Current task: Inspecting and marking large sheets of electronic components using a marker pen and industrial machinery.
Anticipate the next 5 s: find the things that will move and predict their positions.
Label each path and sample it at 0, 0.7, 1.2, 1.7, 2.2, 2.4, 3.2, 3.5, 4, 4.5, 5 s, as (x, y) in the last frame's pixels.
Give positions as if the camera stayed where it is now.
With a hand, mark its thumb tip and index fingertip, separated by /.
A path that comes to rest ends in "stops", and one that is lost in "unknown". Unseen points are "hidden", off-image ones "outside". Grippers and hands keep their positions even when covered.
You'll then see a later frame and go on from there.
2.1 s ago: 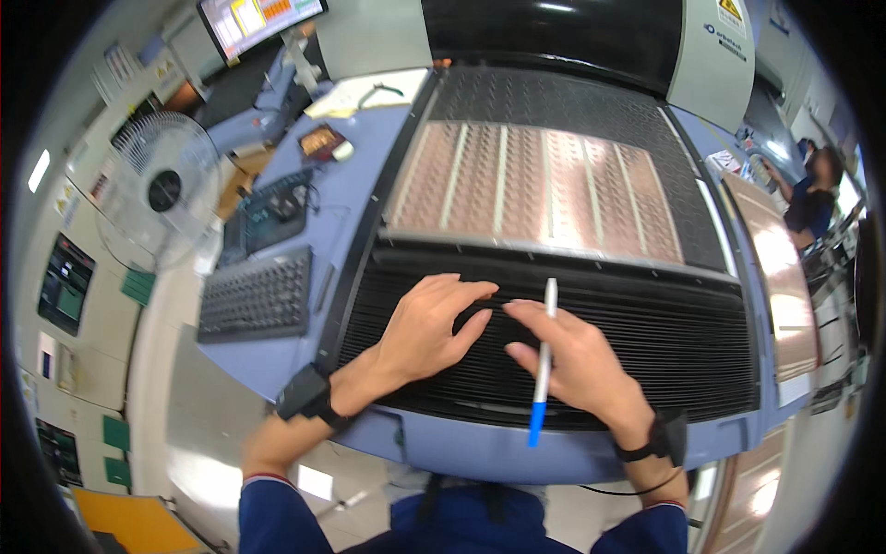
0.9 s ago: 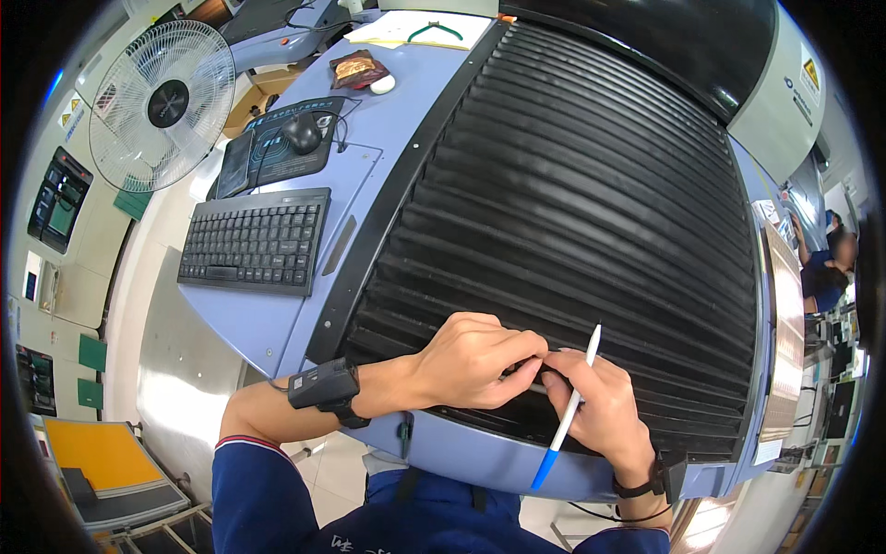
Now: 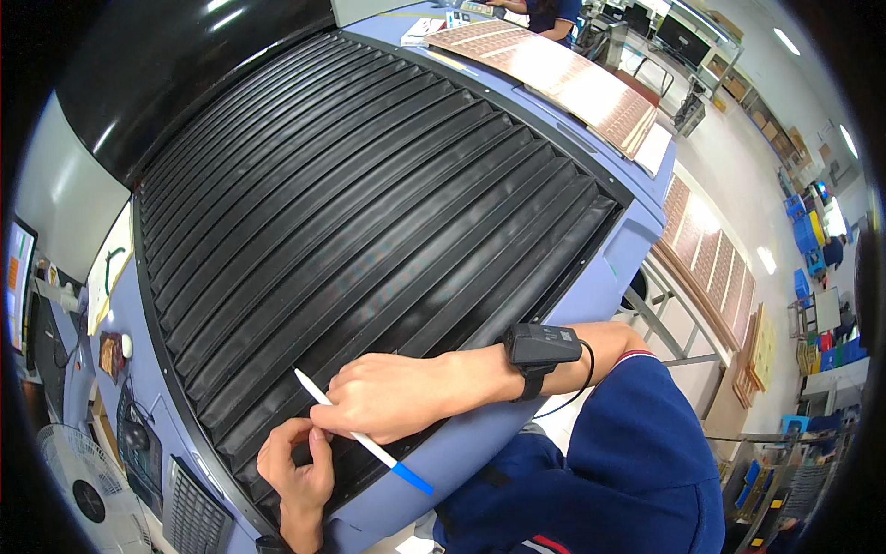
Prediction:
white marker pen with blue cap: (364, 438) (361, 436) (359, 437) (359, 436) (359, 437) (360, 437) (359, 435) (358, 436) (365, 436) (383, 415) (370, 405)
left hand: (316, 427)/(310, 423) (314, 425)/(310, 423) (314, 424)/(310, 422) (310, 424)/(307, 421) (313, 426)/(309, 424) (314, 425)/(310, 423) (315, 427)/(310, 423) (313, 426)/(309, 424) (320, 425)/(315, 423) (338, 416)/(331, 409) (295, 411)/(288, 417)
right hand: (355, 427)/(346, 414) (342, 429)/(342, 415) (343, 429)/(340, 416) (342, 432)/(342, 415) (340, 430)/(340, 416) (341, 430)/(341, 416) (344, 427)/(342, 413) (343, 428)/(341, 415) (348, 429)/(349, 415) (353, 418)/(351, 406) (349, 402)/(332, 393)

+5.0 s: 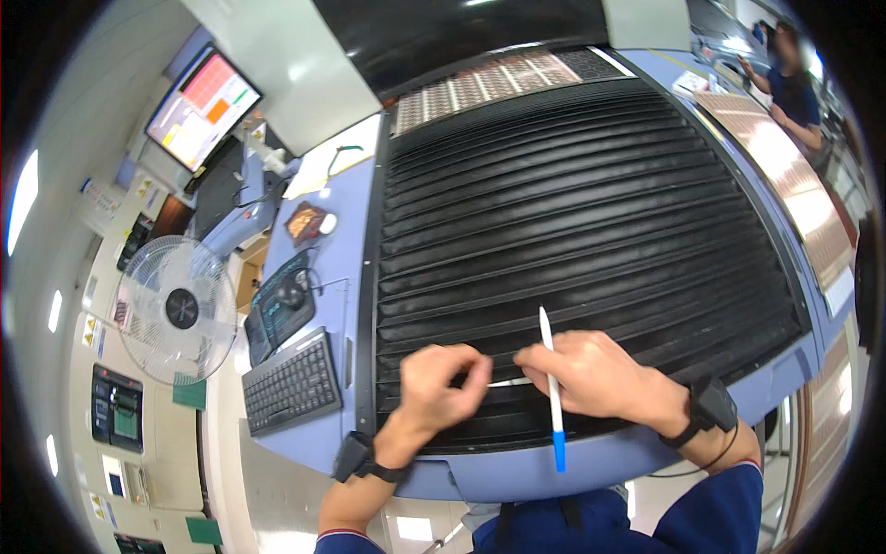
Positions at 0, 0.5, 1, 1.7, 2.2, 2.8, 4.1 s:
white marker pen with blue cap: (554, 391) (596, 309) (586, 286) (706, 396) (688, 438) (686, 453) (690, 449)
copper circuit sheet: (485, 86) (485, 86) (509, 221) (457, 406) (467, 395) (469, 394) (462, 404)
left hand: (484, 360)/(476, 361) (397, 306)/(373, 286) (331, 291)/(334, 282) (335, 490)/(307, 451) (315, 485)/(317, 465) (308, 482)/(316, 469) (315, 486)/(296, 453)
right hand: (537, 379)/(531, 363) (574, 282)/(571, 268) (566, 284)/(571, 258) (672, 379)/(641, 391) (626, 431)/(629, 429) (621, 438)/(624, 440) (625, 443)/(630, 443)

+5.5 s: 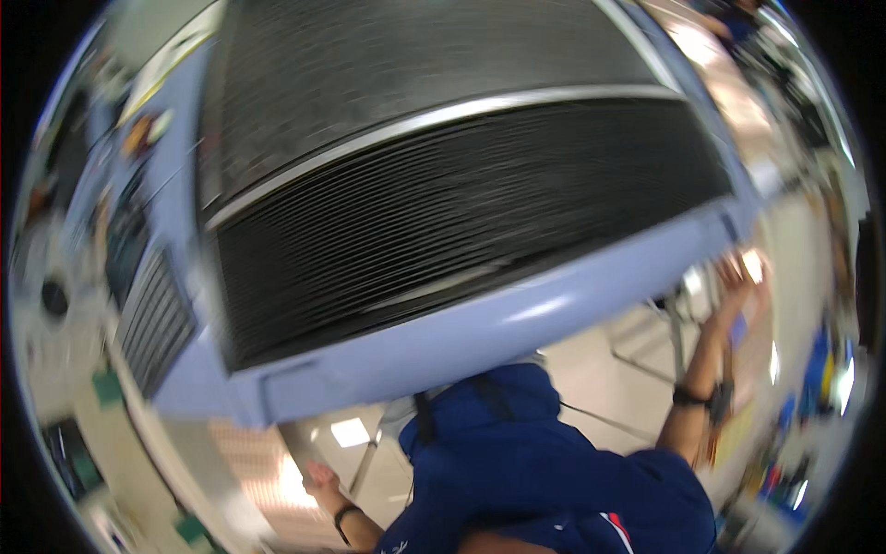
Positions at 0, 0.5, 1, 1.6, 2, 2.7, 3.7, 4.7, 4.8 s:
white marker pen with blue cap: (738, 312) (709, 326) (809, 379) (812, 311) (681, 267) (650, 272) (715, 284) (422, 136) (428, 166)
copper circuit sheet: (270, 478) hidden hidden hidden hidden hidden (240, 492) stops
copper circuit sheet: (752, 305) (752, 306) (856, 320) hidden hidden outside (391, 84) (363, 38) (357, 53)
left hand: (299, 476)/(304, 462) (179, 389)/(178, 372) (194, 367)/(199, 358) (195, 359)/(202, 344) (201, 356)/(203, 344) (208, 356)/(206, 342) (213, 359)/(217, 349) (202, 360)/(207, 348) (205, 362)/(208, 349)
right hand: (747, 274)/(739, 254) (709, 328)/(725, 321) (821, 365)/(821, 360) (821, 222)/(816, 202) (685, 162)/(646, 127) (633, 185)/(607, 172) (668, 226)/(643, 181) (393, 128)/(399, 96) (397, 158)/(401, 120)

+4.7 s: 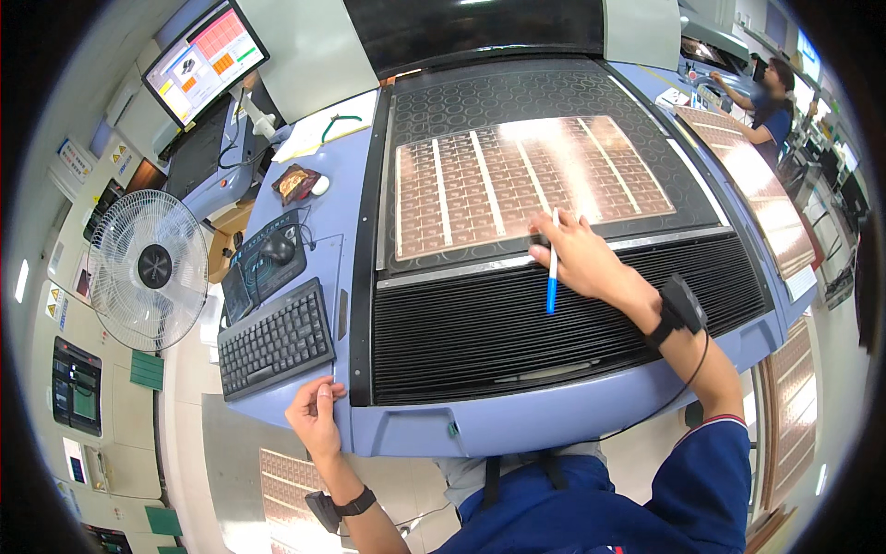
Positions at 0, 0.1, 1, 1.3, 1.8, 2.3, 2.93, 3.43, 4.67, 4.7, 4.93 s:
white marker pen with blue cap: (554, 262) (556, 284) (557, 281) (557, 295) (557, 299) (555, 303) (562, 340) (575, 353) (570, 359) stops
copper circuit sheet: (529, 180) (528, 192) (537, 186) (537, 192) (543, 187) (540, 188) (512, 148) (512, 148) hidden hidden hidden
left hand: (322, 383)/(328, 376) (323, 386)/(328, 378) (412, 292)/(391, 264) (406, 293)/(383, 269) (393, 315)/(373, 283) (255, 377)/(246, 372) (512, 313)/(519, 294) (515, 331)/(519, 319) (512, 350)/(513, 340) (511, 352)/(513, 342) (492, 352)/(508, 340)
right hand: (535, 251)/(540, 227) (536, 275)/(540, 247) (542, 273)/(553, 238) (539, 291)/(551, 250) (541, 297)/(550, 263) (538, 302)/(545, 265) (538, 337)/(524, 303) (546, 346)/(526, 320) (545, 357)/(528, 333) stops

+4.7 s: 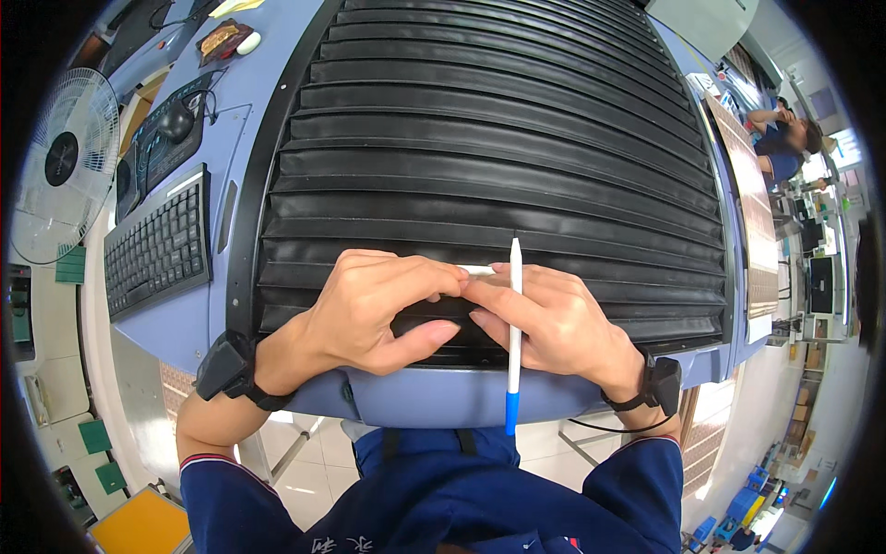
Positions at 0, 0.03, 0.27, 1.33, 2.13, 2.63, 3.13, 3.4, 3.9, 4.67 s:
left hand: (440, 310)/(443, 291) (438, 316)/(443, 294) (411, 305)/(437, 288) (439, 296)/(454, 277) stops

